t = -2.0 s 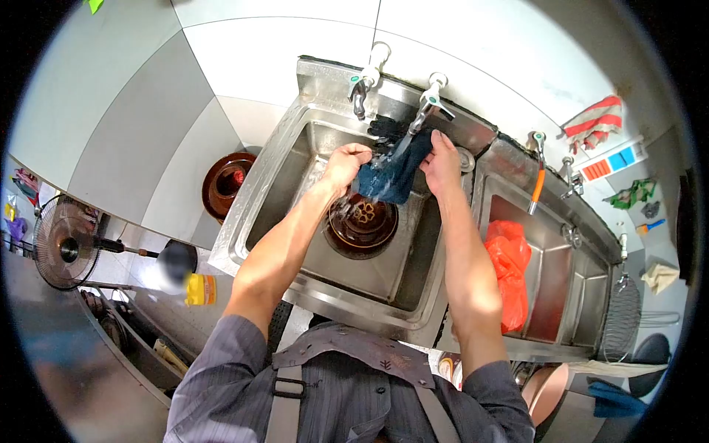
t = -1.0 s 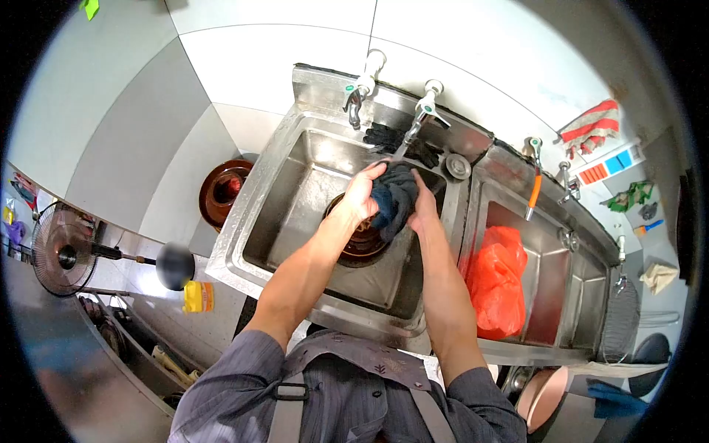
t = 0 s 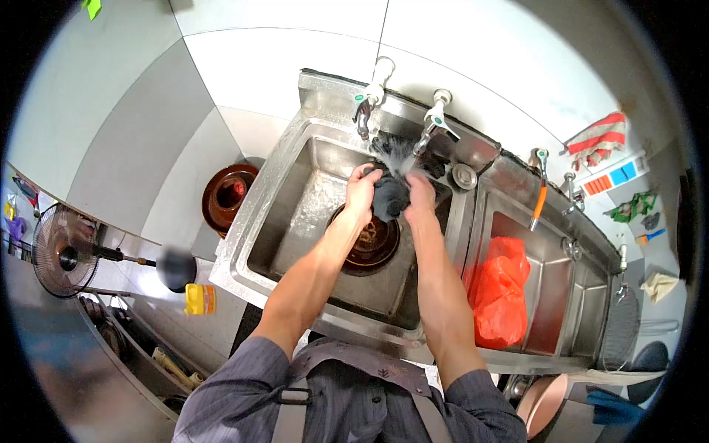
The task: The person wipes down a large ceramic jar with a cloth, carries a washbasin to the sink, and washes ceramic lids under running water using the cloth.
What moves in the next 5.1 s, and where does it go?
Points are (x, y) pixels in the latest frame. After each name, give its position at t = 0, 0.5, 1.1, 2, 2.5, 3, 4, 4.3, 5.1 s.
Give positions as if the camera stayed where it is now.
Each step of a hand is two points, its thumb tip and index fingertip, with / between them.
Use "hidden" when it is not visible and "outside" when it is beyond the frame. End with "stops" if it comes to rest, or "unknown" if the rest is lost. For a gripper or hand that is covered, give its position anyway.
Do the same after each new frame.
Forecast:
dark blue-grey cloth: (389, 196) (385, 197) (391, 197) (381, 219) (410, 248) (402, 250) (385, 233) (382, 229) (355, 230)
left hand: (368, 162)/(377, 165) (374, 166)/(380, 171) (377, 167)/(392, 171) (389, 180)/(395, 169) (394, 217)/(419, 185) (368, 227)/(387, 218) (350, 177)/(377, 188) (329, 169)/(351, 175) (348, 202)/(370, 212)
right hand: (408, 171)/(406, 166) (405, 178)/(399, 178) (415, 177)/(410, 174) (400, 160)/(431, 132) (425, 214)/(416, 196) (428, 232)/(421, 210) (383, 203)/(384, 197) (392, 203)/(383, 190) (370, 254)/(360, 235)

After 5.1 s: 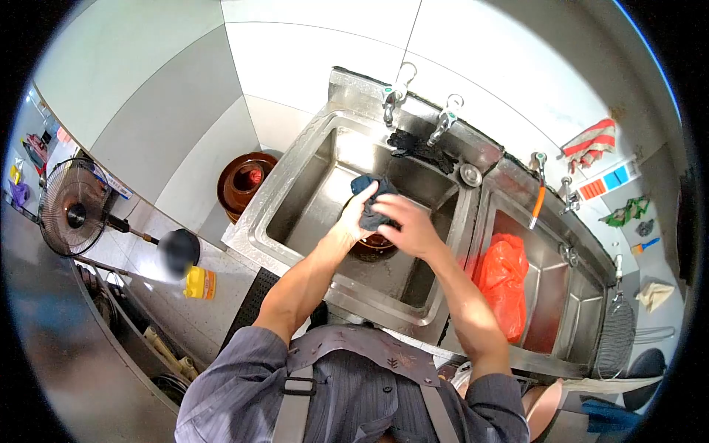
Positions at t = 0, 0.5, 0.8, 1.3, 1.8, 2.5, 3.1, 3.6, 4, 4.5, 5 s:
dark blue-grey cloth: (374, 204) (400, 222) (393, 221) (398, 217) (403, 224) (393, 217) (389, 214) (386, 211) (407, 227) (388, 190) (377, 219)
left hand: (368, 180)/(388, 191) (387, 196)/(417, 207) (410, 219)/(412, 217) (413, 221)/(391, 217) (396, 199)/(425, 209) (411, 209)/(411, 217) (399, 211)/(385, 209) (386, 195)/(404, 202) (409, 213)/(424, 219) (399, 212)/(385, 207) (387, 195)/(388, 213)
right hand: (387, 224)/(380, 204) (424, 176)/(408, 169) (380, 186)/(382, 187) (380, 188)/(391, 172) (447, 189)/(411, 165) (381, 180)/(382, 185) (375, 180)/(388, 179) (438, 171)/(410, 169) (411, 199)/(405, 186) (377, 183)/(381, 178) (363, 185)/(373, 172)

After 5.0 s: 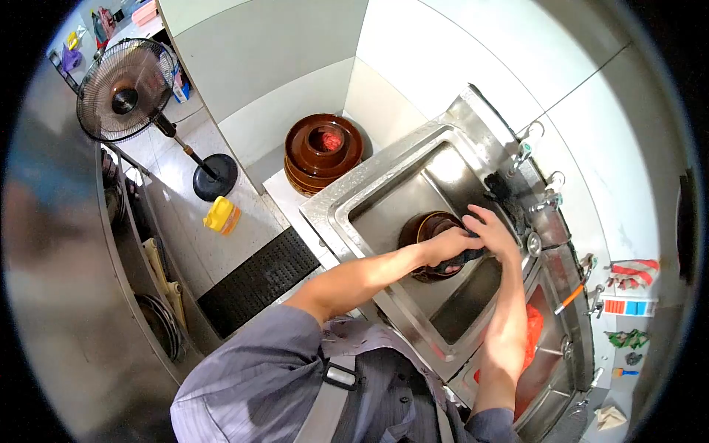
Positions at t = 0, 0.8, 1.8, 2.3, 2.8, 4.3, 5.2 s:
dark blue-grey cloth: (462, 255) (505, 263) (465, 243) (472, 251) (493, 289) (205, 234) (228, 156)
left hand: (484, 241)/(474, 254) (519, 263)/(516, 268) (463, 252)/(458, 235) (459, 268)/(458, 239) (478, 306)/(483, 274) (177, 205)/(192, 209) (225, 148)/(238, 153)
right hand: (466, 219)/(473, 207) (538, 242)/(532, 245) (475, 208)/(478, 215) (477, 227)/(480, 226) (494, 266)/(489, 273) (239, 221)/(234, 226) (211, 134)/(224, 139)

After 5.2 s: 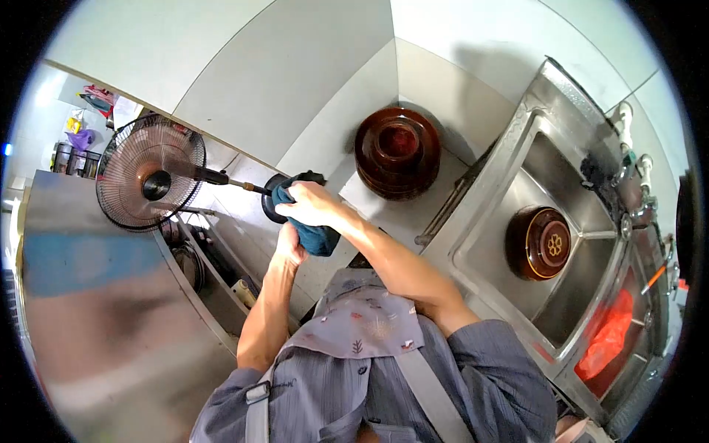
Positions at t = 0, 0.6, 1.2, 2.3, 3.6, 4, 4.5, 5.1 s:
dark blue-grey cloth: (308, 219) (330, 166) (358, 169) (407, 160) (375, 118) (408, 120) (393, 172) (388, 119)
left hand: (300, 208)/(317, 207) (317, 158)/(330, 155) (334, 162)/(346, 167) (387, 161)/(380, 163) (351, 186)/(352, 188) (369, 176)/(365, 163) (371, 166)/(365, 151) (369, 147)/(359, 141)
right hand: (280, 208)/(296, 204) (339, 159)/(348, 152) (371, 184)/(369, 184) (431, 168)/(431, 163) (353, 142)/(366, 135) (403, 121)/(414, 122) (371, 181)/(391, 172) (395, 119)/(398, 117)

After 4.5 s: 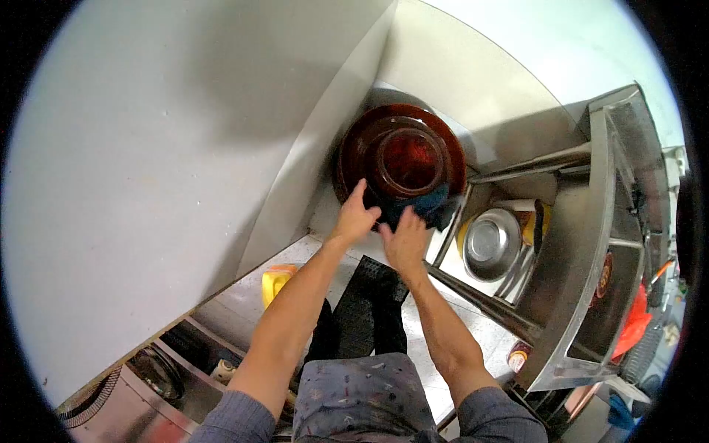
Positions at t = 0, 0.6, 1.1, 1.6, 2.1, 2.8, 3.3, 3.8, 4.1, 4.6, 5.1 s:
dark blue-grey cloth: (412, 209) (385, 121) (382, 119) (387, 112) (430, 202) (387, 209) (381, 205) (423, 115) (455, 168) (328, 217) (425, 312)
left hand: (382, 208)/(361, 179) (379, 179)/(350, 165) (392, 195)/(366, 170) (386, 209)/(365, 178) (386, 201)/(367, 173) (346, 196)/(338, 187) (343, 185)/(338, 176) (365, 193)/(340, 177) (373, 211)/(349, 193) (337, 268)/(323, 250) (318, 341)/(317, 327)
right hand: (382, 228)/(408, 207) (399, 122)/(397, 116) (367, 136)/(383, 116) (389, 117)/(394, 108) (433, 205)/(439, 205) (388, 244)/(369, 215) (397, 221)/(386, 215) (425, 112)/(423, 98) (456, 164)/(463, 148) (349, 216)/(355, 199) (431, 313)/(448, 300)

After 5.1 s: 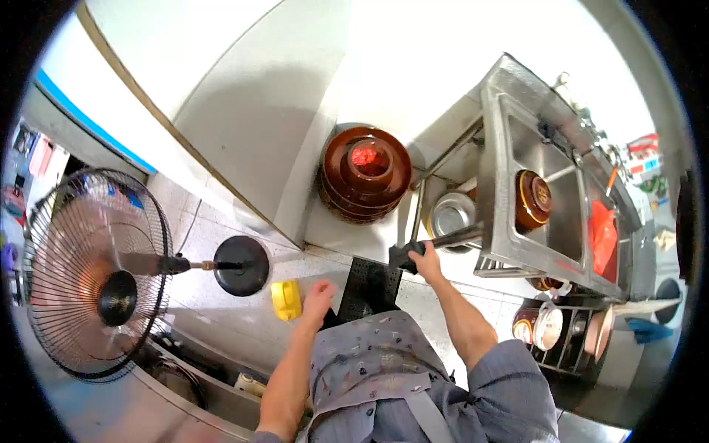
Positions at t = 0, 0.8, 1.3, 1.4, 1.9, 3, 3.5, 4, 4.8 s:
dark blue-grey cloth: (405, 256) (544, 270) (582, 252) (584, 245) (572, 238) (547, 204) (545, 202) (546, 199) (549, 194)
brown ceramic lid with gold flower: (532, 200) (532, 200) (532, 200) (532, 200) (532, 200) (532, 200) (536, 194) (533, 192) (537, 186)
left hand: (331, 284)/(328, 281) (553, 256)/(543, 252) (587, 242)/(577, 232) (586, 229)/(573, 223) (574, 214)/(563, 216) (485, 197)/(490, 200) (514, 179)/(497, 186) (501, 188)/(494, 199) (511, 188)/(515, 191)
right hand: (410, 253)/(420, 243) (553, 271)/(546, 251) (589, 246)/(585, 230) (594, 250)/(596, 224) (577, 235)/(579, 208) (550, 190)/(553, 180) (551, 186)/(549, 183) (551, 182)/(550, 179) (554, 173)/(553, 175)

